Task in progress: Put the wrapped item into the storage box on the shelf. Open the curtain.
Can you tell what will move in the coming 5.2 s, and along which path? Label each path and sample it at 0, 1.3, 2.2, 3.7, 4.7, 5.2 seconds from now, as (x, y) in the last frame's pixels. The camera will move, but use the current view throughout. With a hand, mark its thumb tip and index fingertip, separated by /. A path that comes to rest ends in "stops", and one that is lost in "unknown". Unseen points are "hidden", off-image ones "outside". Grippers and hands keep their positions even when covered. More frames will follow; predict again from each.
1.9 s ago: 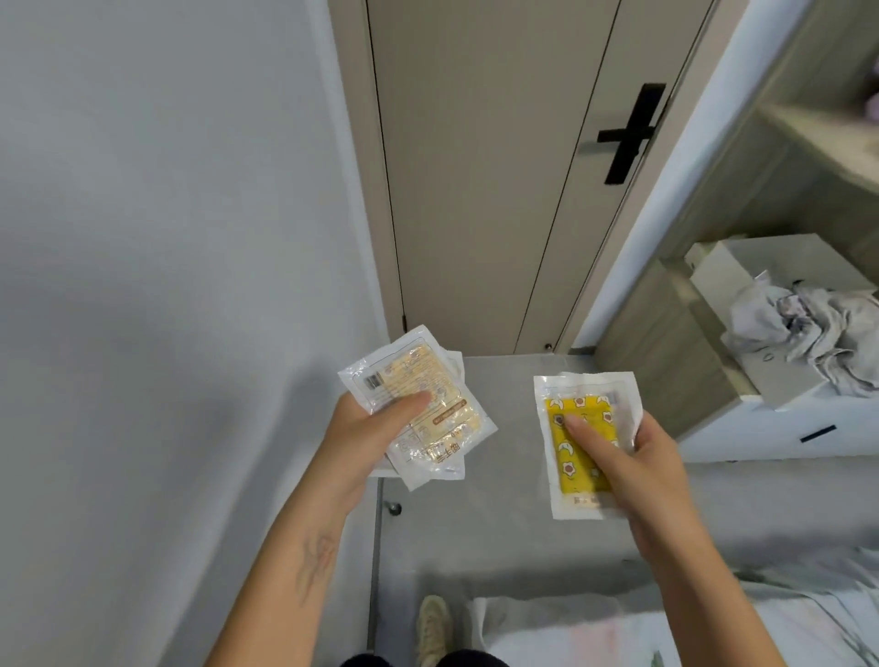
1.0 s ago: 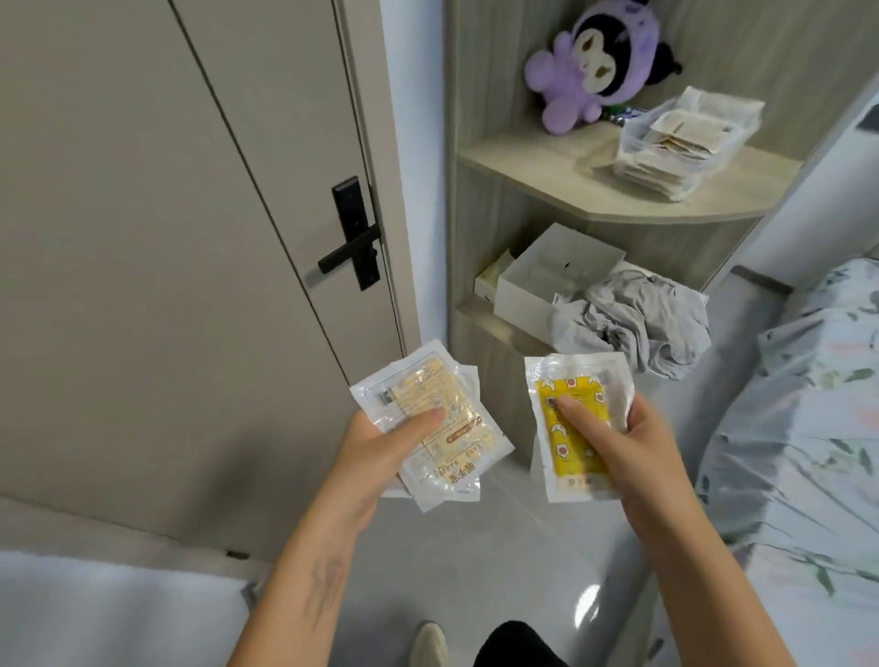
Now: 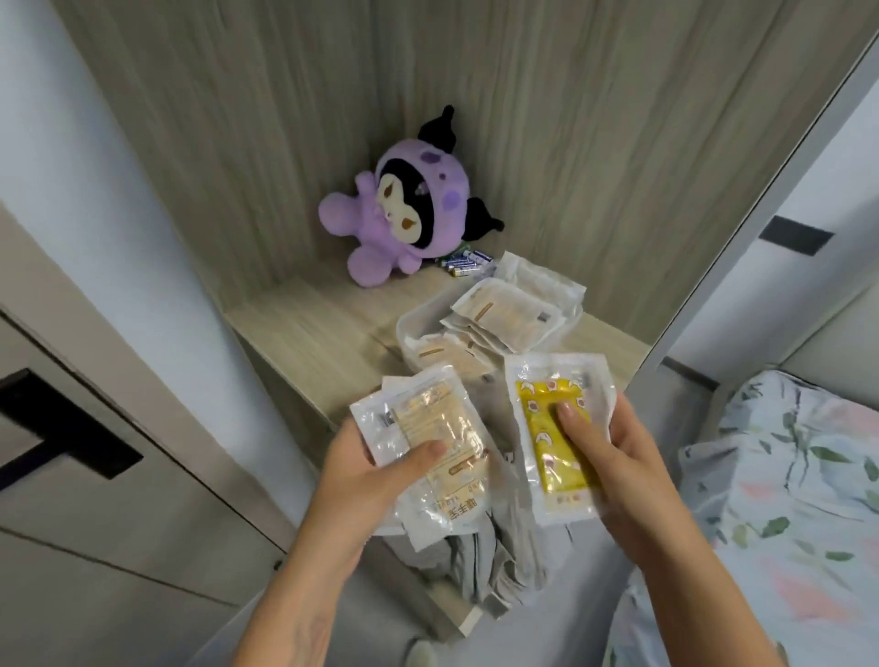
bunch of beige snack packets: (429, 454) (453, 274) (435, 307) hidden hidden hidden
yellow snack packet: (560, 436) (464, 303) (473, 345) (469, 339) hidden hidden
left hand: (444, 443)/(427, 398) (472, 285)/(447, 258) (442, 305)/(430, 271) (469, 334)/(470, 301) outside unknown
right hand: (558, 410)/(551, 373) (453, 304)/(464, 275) (456, 328)/(461, 294) (470, 316)/(475, 289) outside unknown

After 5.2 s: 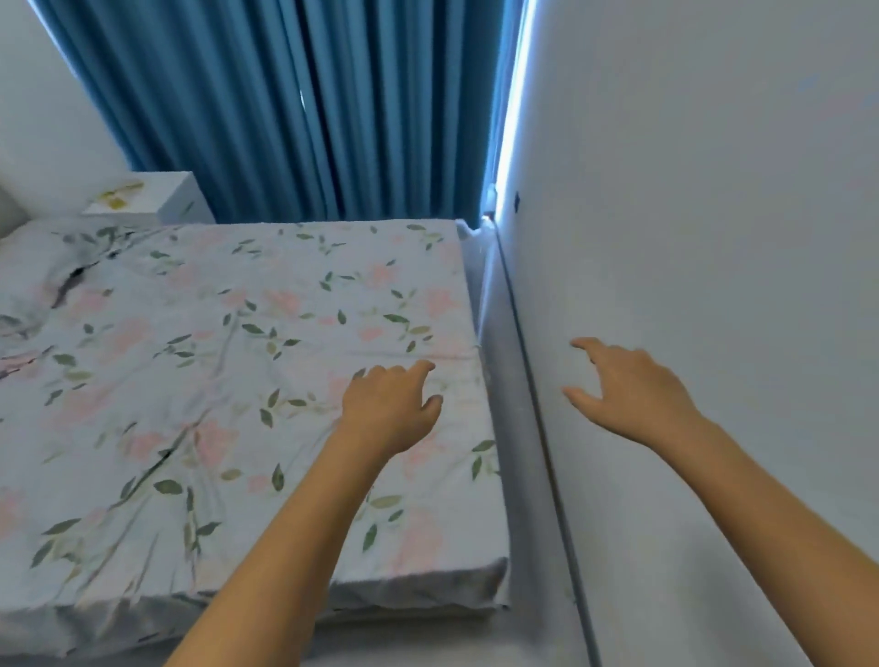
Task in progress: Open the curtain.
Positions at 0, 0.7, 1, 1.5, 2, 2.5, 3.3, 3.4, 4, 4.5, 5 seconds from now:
left hand: (441, 386)/(432, 353) (545, 286)/(530, 280) (494, 232)/(484, 237) (489, 167)/(484, 170) (489, 126)/(484, 132) (491, 95)/(486, 98) (416, 66)/(415, 71) (407, 68)/(406, 73) (333, 72)/(327, 77) (269, 82)/(266, 89) (194, 86)/(192, 93)
right hand: (561, 383)/(571, 335) (657, 305)/(660, 281) (591, 232)/(592, 226) (552, 158)/(554, 156) (543, 117)/(543, 115) (533, 95)/(534, 95) (445, 56)/(443, 56) (435, 54)/(432, 53) (350, 61)/(344, 63) (281, 68)/(274, 72) (213, 74)/(208, 79)

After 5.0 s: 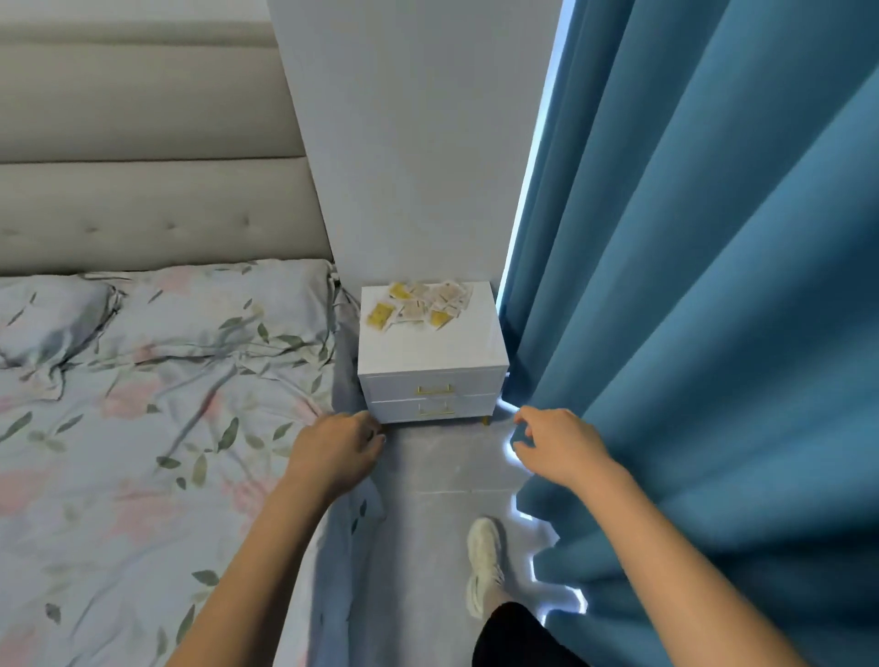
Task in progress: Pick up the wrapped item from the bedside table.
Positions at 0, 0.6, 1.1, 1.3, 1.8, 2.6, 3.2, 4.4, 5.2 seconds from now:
yellow snack packet: (380, 315) (380, 315) (380, 315) (380, 315) (382, 311) (376, 334) (381, 314) (361, 319) (361, 324)
beige snack packet: (411, 311) (411, 311) (411, 311) (411, 311) (411, 311) (409, 308) (400, 316) (383, 322) (383, 325)
bunch of beige snack packets: (448, 294) (448, 294) (448, 294) (448, 294) (448, 294) (448, 294) (448, 294) (421, 296) (422, 294)
left hand: (381, 429)/(378, 422) (371, 273)/(369, 264) (373, 301)/(374, 300) (379, 311)/(381, 310) (377, 316)/(370, 312) (379, 320)/(364, 324) (394, 301)/(393, 303) (382, 306)/(381, 310) (380, 308)/(378, 313)
right hand: (522, 434)/(514, 416) (454, 263)/(449, 258) (437, 293)/(432, 289) (437, 305)/(433, 300) (402, 309)/(398, 290) (408, 295)/(410, 293) (393, 303)/(390, 299) (410, 296)/(420, 291) (410, 290)/(419, 269)

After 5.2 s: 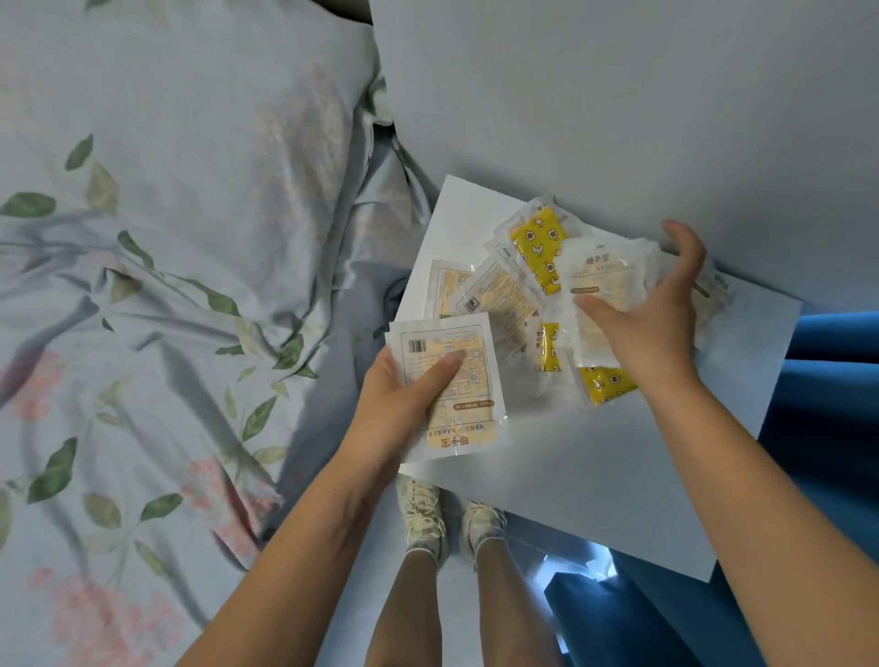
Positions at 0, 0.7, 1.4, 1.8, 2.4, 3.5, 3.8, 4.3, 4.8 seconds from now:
yellow snack packet: (393, 349) (216, 466) hidden hidden hidden hidden hidden hidden hidden
beige snack packet: (450, 386) (388, 509) hidden hidden hidden hidden hidden hidden hidden
bunch of beige snack packets: (604, 298) (722, 565) hidden hidden hidden hidden hidden hidden hidden
left hand: (458, 357)/(452, 344) (377, 472)/(381, 430) unknown
right hand: (578, 296)/(648, 230) (670, 523)/(677, 448) unknown

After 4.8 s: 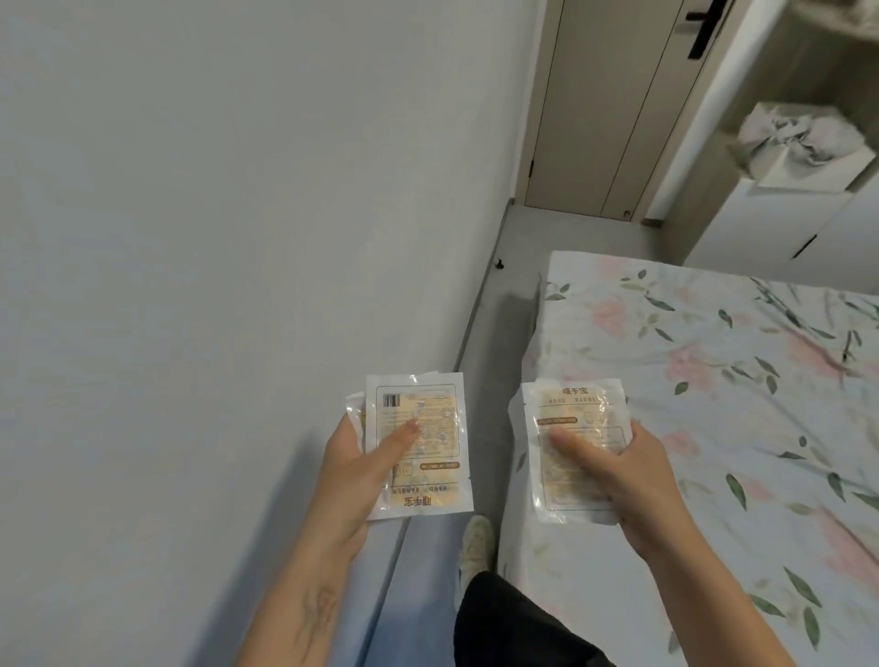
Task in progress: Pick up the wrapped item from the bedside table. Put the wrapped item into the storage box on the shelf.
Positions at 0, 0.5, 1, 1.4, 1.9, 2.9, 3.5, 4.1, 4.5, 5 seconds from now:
yellow snack packet: (354, 410) (468, 196) (501, 121) (512, 63) (519, 43) (644, 11) outside hidden hidden hidden
beige snack packet: (419, 444) (507, 220) (529, 139) (535, 78) (538, 55) (652, 24) (752, 6) outside hidden hidden
bunch of beige snack packets: (577, 450) (628, 234) (621, 149) (601, 96) (589, 69) (690, 24) (770, 5) outside outside outside
left hand: (416, 426)/(407, 404) (508, 206)/(502, 200) (530, 128)/(527, 126) (536, 71)/(535, 68) (538, 51)/(537, 44) (655, 17)/(656, 19) outside/(765, 1) outside outside outside
right hand: (550, 434)/(561, 417) (607, 222)/(616, 224) (607, 144)/(616, 142) (589, 90)/(595, 94) (578, 65)/(585, 67) (684, 19)/(689, 22) outside/(772, 6) outside outside outside

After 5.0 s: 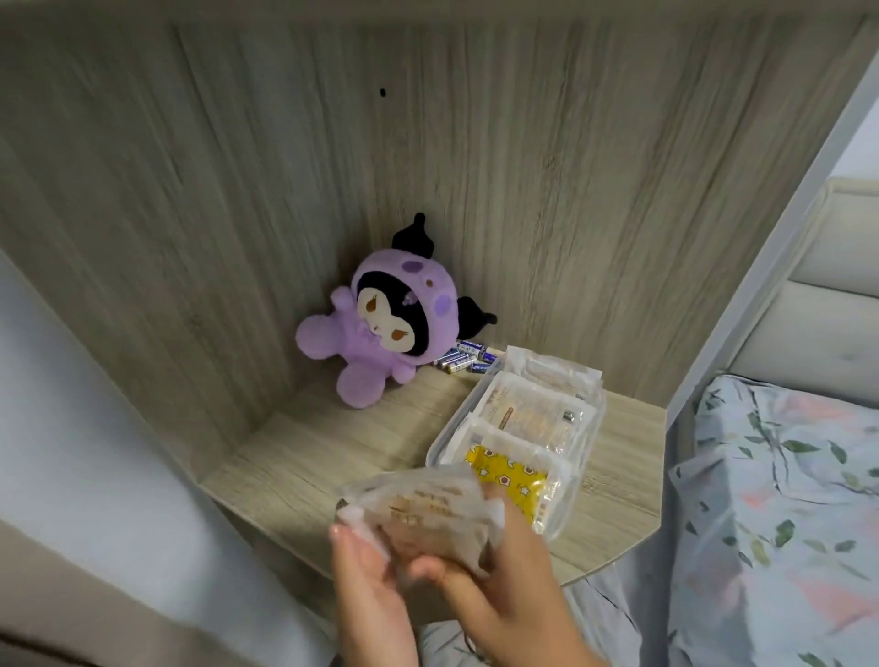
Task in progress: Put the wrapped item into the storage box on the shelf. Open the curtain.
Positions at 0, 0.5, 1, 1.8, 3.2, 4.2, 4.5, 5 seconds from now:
bunch of beige snack packets: (423, 520) (532, 402) (526, 416) (530, 395) hidden hidden hidden hidden
left hand: (333, 495)/(398, 455) (488, 486)/(467, 425) (488, 468)/(463, 413) (507, 418)/(512, 366) unknown
right hand: (401, 562)/(422, 494) (522, 410)/(531, 376) (521, 407)/(512, 356) (542, 420)/(531, 372) unknown

